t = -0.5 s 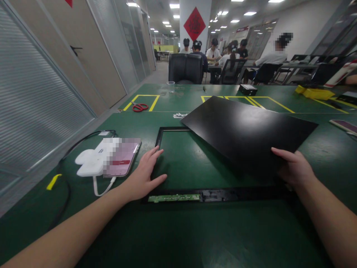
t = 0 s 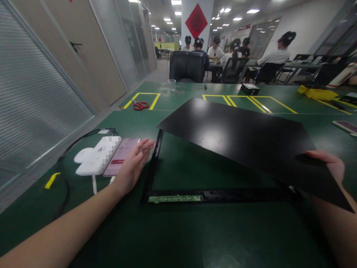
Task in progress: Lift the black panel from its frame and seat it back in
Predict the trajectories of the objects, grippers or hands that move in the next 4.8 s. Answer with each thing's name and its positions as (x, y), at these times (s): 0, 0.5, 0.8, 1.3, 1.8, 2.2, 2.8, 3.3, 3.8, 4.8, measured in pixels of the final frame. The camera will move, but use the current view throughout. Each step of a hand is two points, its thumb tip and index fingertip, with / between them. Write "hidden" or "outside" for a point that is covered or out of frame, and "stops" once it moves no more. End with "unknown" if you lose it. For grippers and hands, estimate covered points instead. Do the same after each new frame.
black flat display panel: (245, 140) (223, 156) (211, 149) (209, 153) (211, 155) stops
left hand: (144, 150)/(150, 139) (153, 161)/(160, 149) (150, 157)/(155, 143) (159, 163)/(163, 150) (165, 167)/(168, 155) (163, 167)/(160, 148) (166, 170)/(162, 148) (165, 171)/(161, 149) (165, 172)/(162, 149) (164, 171)/(161, 156)
right hand: (298, 152)/(298, 149) (275, 155)/(271, 149) (278, 152)/(269, 142) (275, 152)/(276, 147) (275, 152)/(274, 147) (267, 153)/(267, 150) (267, 153)/(265, 151) (264, 155)/(261, 155) stops

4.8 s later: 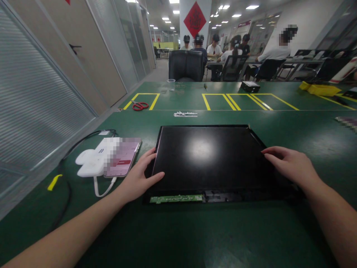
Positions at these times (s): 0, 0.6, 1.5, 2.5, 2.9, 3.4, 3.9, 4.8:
left hand: (164, 172)/(162, 156) (164, 173)/(161, 157) (163, 175)/(162, 156) (160, 189)/(173, 185) (160, 189)/(173, 185) (160, 166)/(159, 149) (156, 164)/(160, 150) (153, 157)/(150, 141)
right hand: (266, 154)/(262, 155) (265, 154)/(262, 155) (265, 155)/(262, 155) (265, 155)/(261, 155) (264, 155)/(261, 155) (278, 154)/(276, 155) (268, 158)/(270, 156) (267, 156)/(269, 156)

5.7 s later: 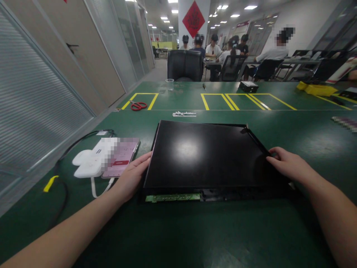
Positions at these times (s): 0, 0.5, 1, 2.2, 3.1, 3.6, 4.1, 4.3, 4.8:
black flat display panel: (209, 154) (208, 154) (207, 150) (282, 127) (302, 134) (290, 131) (285, 132) (284, 133) (280, 132)
left hand: (160, 159)/(161, 153) (156, 164)/(161, 155) (158, 168)/(162, 150) (163, 174)/(170, 160) (164, 178)/(171, 166) stops
right hand: (266, 156)/(267, 155) (266, 156)/(266, 156) (264, 149)/(263, 150) (333, 137)/(310, 122) (312, 148)/(312, 141) (306, 147)/(301, 143) (286, 143)/(283, 150) (284, 143)/(280, 151) (281, 140)/(273, 156)

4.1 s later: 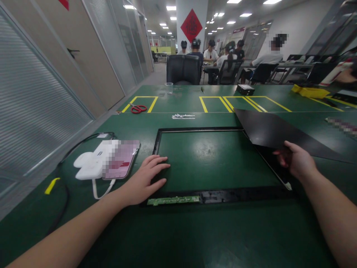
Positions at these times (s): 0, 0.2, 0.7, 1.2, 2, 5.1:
black flat display panel: (280, 132) (279, 133) (275, 133) (274, 132) (278, 130) (208, 158)
left hand: (163, 178)/(171, 167) (163, 178)/(171, 167) (163, 178)/(170, 167) (163, 178)/(170, 167) (164, 178)/(171, 168) (130, 150)/(136, 151)
right hand: (281, 144)/(279, 150) (280, 143)/(275, 151) (276, 141)/(269, 156) (268, 143)/(265, 160) (268, 141)/(267, 155) (261, 155)/(254, 148)

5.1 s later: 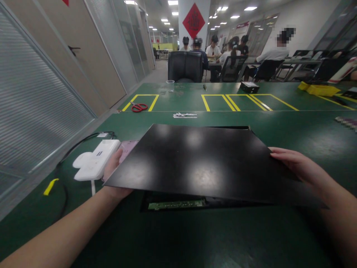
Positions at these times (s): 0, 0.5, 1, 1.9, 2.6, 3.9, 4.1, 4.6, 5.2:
left hand: (130, 150)/(136, 152) (141, 162)/(158, 157) (142, 162)/(156, 155) (148, 159)/(154, 152) (148, 157)/(158, 153) (157, 162)/(162, 148) (158, 164)/(162, 148) (162, 165)/(167, 153) (162, 165)/(167, 153)
right hand: (267, 157)/(260, 150) (268, 154)/(268, 150) (266, 154)/(267, 150) (262, 153)/(263, 153) (262, 153)/(262, 154) unknown

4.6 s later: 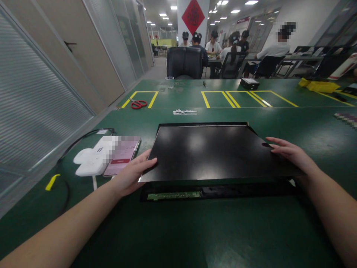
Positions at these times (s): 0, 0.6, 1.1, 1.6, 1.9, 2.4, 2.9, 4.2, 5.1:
right hand: (268, 151)/(264, 139) (268, 151)/(264, 140) (267, 152)/(264, 140) (264, 152)/(262, 142) (264, 151)/(262, 144) (262, 152)/(259, 147) stops

